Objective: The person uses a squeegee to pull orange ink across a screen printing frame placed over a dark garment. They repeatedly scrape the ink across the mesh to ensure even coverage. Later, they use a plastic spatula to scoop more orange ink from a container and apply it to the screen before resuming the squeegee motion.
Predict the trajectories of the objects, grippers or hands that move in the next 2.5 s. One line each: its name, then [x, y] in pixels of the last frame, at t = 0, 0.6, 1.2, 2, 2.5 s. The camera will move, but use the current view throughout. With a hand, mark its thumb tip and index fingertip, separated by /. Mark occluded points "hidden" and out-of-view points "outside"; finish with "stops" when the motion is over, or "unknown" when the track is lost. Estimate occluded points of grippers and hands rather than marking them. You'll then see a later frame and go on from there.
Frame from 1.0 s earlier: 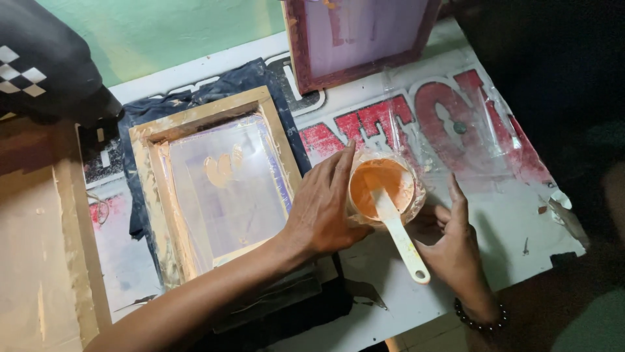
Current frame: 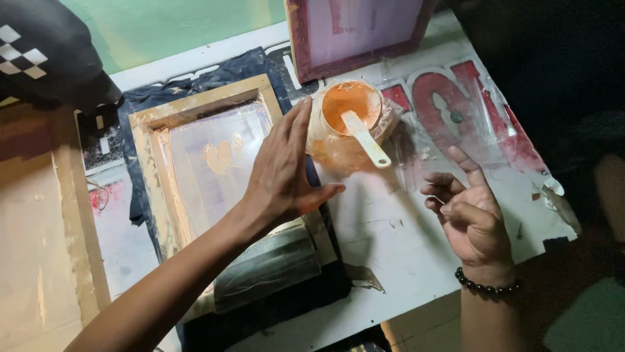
metal-handled squeegee: [266, 264] [250, 277] [244, 287] [248, 243] [212, 137]
left hand: [340, 190]/[310, 95] [216, 276]/[198, 297] [197, 319]/[223, 301] [228, 246]/[232, 234] [196, 152]/[187, 145]
right hand: [443, 210]/[454, 151] [397, 218]/[407, 248] [353, 237]/[349, 264] [293, 244]/[271, 225] [244, 136]/[241, 126]

